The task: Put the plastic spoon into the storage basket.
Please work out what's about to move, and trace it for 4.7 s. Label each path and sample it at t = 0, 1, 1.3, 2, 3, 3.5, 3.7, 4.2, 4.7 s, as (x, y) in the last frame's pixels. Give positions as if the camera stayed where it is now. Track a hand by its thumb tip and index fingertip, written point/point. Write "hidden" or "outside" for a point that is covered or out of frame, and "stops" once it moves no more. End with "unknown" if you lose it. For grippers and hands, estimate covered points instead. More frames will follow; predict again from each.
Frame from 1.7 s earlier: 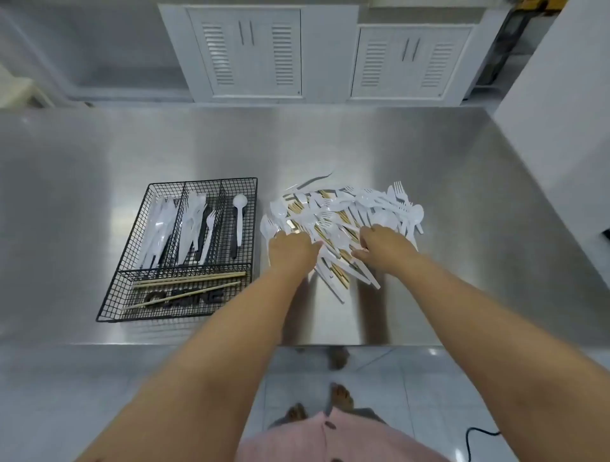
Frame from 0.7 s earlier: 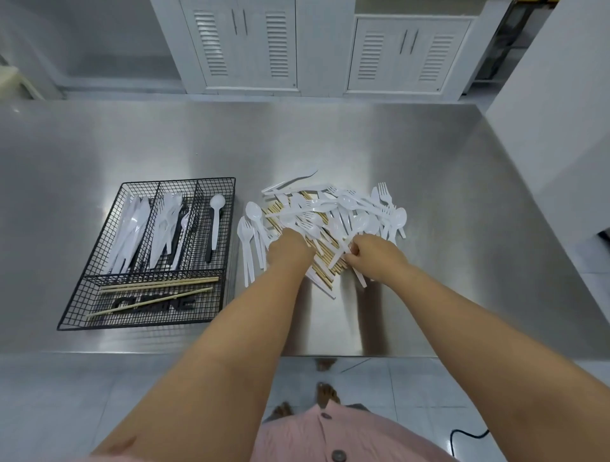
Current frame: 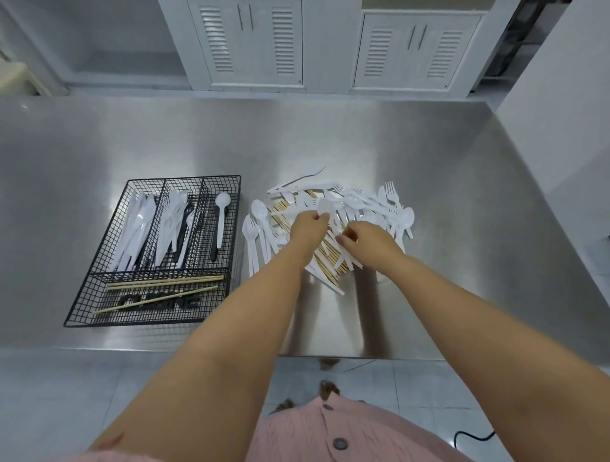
bunch of white plastic spoons: (326, 217) (276, 219) (257, 219) (256, 220) (268, 218) (254, 218) (249, 220) (246, 219) (245, 214)
left hand: (324, 210)/(327, 222) (278, 213)/(281, 214) (251, 212)/(257, 215) (254, 213)/(262, 222) (278, 195)/(269, 216) (248, 210)/(254, 214) (243, 207)/(252, 213) (244, 208)/(250, 215) (256, 202)/(254, 204)
right hand: (339, 234)/(346, 241) (313, 230)/(313, 237) (311, 245)/(320, 247) (302, 243)/(315, 242) (295, 229)/(303, 228) (302, 238)/(315, 235) (313, 237)/(315, 237) (305, 231)/(307, 231) (271, 225)/(276, 232)

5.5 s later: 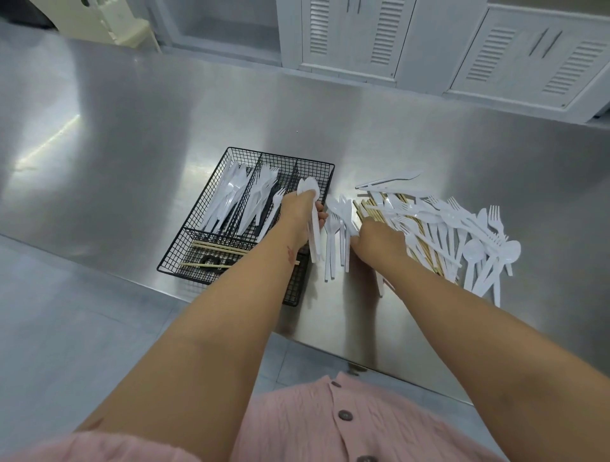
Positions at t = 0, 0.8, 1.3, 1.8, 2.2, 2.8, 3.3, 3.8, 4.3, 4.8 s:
bunch of white plastic spoons: (312, 208) (374, 215) (408, 224) (415, 226) (416, 231) (408, 243) (404, 241) (400, 235) (401, 234) (397, 226)
white plastic spoon: (499, 265) (499, 265) (499, 265) (499, 265) (499, 265) (507, 296) (477, 271) (474, 266) hidden hidden
left hand: (313, 197)/(318, 201) (383, 204)/(379, 204) (425, 207)/(424, 216) (441, 203)/(426, 215) (429, 212)/(432, 213) (430, 221)/(419, 227) (423, 216)/(415, 224) (419, 209)/(411, 216) (428, 202)/(406, 210) (409, 204)/(403, 204)
right hand: (356, 232)/(364, 233) (408, 236)/(413, 242) (484, 237)/(487, 228) (489, 224)/(486, 225) (476, 226)/(470, 230) (492, 293)/(491, 307) (474, 271)/(478, 277) (470, 265)/(472, 279) (442, 243)/(447, 251) (442, 223)/(434, 234)

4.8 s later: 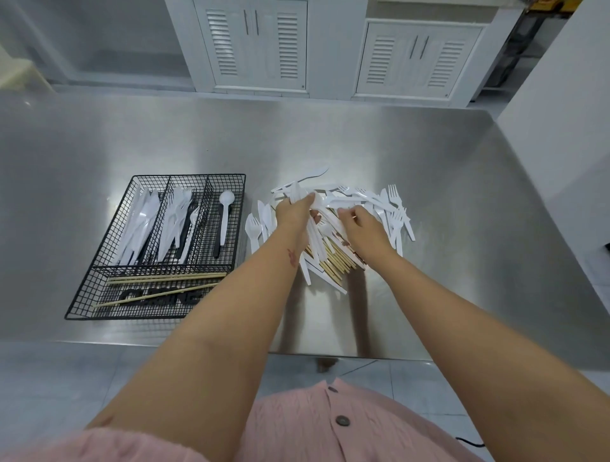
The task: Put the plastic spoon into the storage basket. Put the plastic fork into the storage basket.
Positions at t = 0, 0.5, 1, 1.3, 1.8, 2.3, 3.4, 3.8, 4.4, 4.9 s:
bunch of white plastic spoons: (310, 219) (326, 216) (309, 215) (295, 218) (295, 228) (236, 198) (216, 214) stops
left hand: (313, 197)/(309, 198) (326, 192)/(325, 196) (308, 196)/(298, 196) (293, 203)/(290, 201) (286, 195)/(291, 200) (207, 174)/(219, 183) (192, 222)/(182, 202) (197, 221)/(187, 203) (253, 213)/(248, 210) (266, 194)/(268, 202)
right hand: (341, 207)/(340, 219) (354, 206)/(335, 218) (382, 224)/(381, 223) (353, 227)/(357, 221) (309, 216)/(317, 221) (233, 206)/(240, 219) (226, 227)/(232, 210) (288, 239)/(306, 229) (294, 229)/(305, 229) (274, 211)/(281, 216)

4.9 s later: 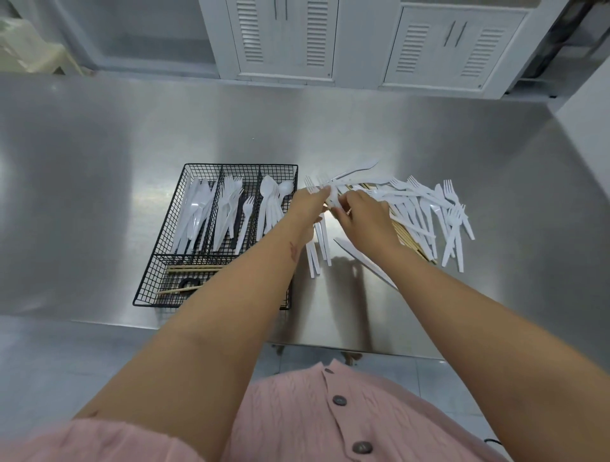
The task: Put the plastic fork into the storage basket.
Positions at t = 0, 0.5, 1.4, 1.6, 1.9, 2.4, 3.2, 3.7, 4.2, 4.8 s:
bunch of white plastic forks: (316, 193) (277, 198) (320, 209) (319, 212) (325, 212) (333, 215) (339, 212) (351, 207) stops
left hand: (326, 186)/(329, 194) (270, 184)/(271, 182) (323, 181)/(328, 190) (319, 182)/(327, 192) (325, 184)/(334, 194) (341, 188)/(342, 199) (341, 187)/(342, 194) (354, 183)/(357, 192) (355, 181)/(359, 189) (353, 178)/(355, 189)
right hand: (336, 203)/(340, 209) (311, 237)/(323, 235) (340, 206)/(337, 215) (382, 229)/(389, 210) (399, 235)/(401, 220) (407, 212)/(406, 209) (409, 200)/(412, 190) (420, 199)/(422, 188) (406, 189)/(399, 180) (392, 187)/(390, 181)

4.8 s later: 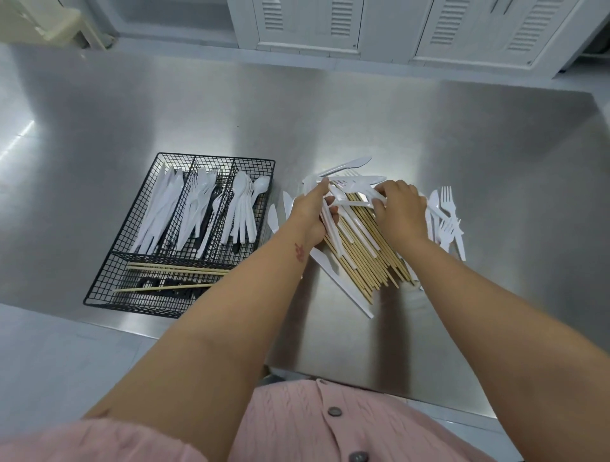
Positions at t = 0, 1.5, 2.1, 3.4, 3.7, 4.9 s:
bunch of white plastic forks: (326, 214) (358, 228) (360, 230) (346, 215) (327, 221) (288, 212)
left hand: (332, 182)/(334, 194) (374, 206)/(370, 212) (374, 205)/(368, 210) (354, 193)/(351, 193) (330, 192)/(323, 197) (266, 164)/(283, 178)
right hand: (377, 195)/(378, 187) (449, 248)/(454, 255) (422, 217)/(419, 222) (377, 215)/(382, 214) (356, 207)/(359, 208) (270, 226)/(275, 234)

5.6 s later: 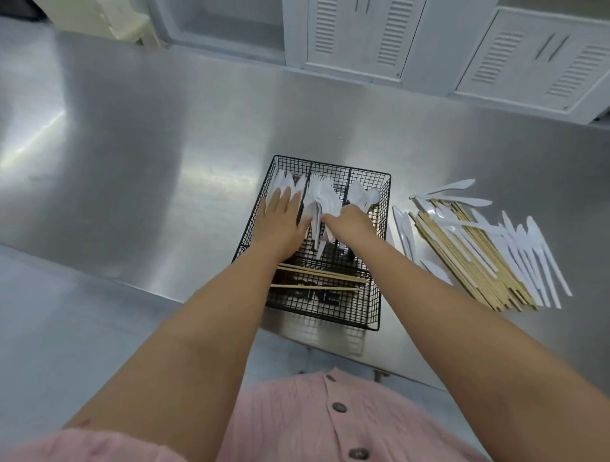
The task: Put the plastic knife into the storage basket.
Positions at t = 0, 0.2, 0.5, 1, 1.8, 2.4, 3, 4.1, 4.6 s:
bunch of white plastic knives: (405, 233) (405, 233) (405, 233) (405, 232) (406, 229) (425, 205) (412, 221) (406, 205) (407, 215)
left hand: (308, 211)/(296, 190) (305, 212)/(296, 189) (302, 211)/(295, 189) (319, 217)/(306, 194) (383, 223)/(370, 209) (420, 206)/(428, 218) (413, 200)/(422, 218) (410, 198)/(414, 199) (409, 207)/(419, 210)
right hand: (323, 213)/(332, 228) (318, 214)/(332, 225) (317, 223)/(329, 200) (387, 223)/(400, 208) (418, 254)/(422, 243) (433, 230)/(433, 226) (466, 232)/(456, 217) (460, 237)/(478, 234) (460, 252)/(472, 245)

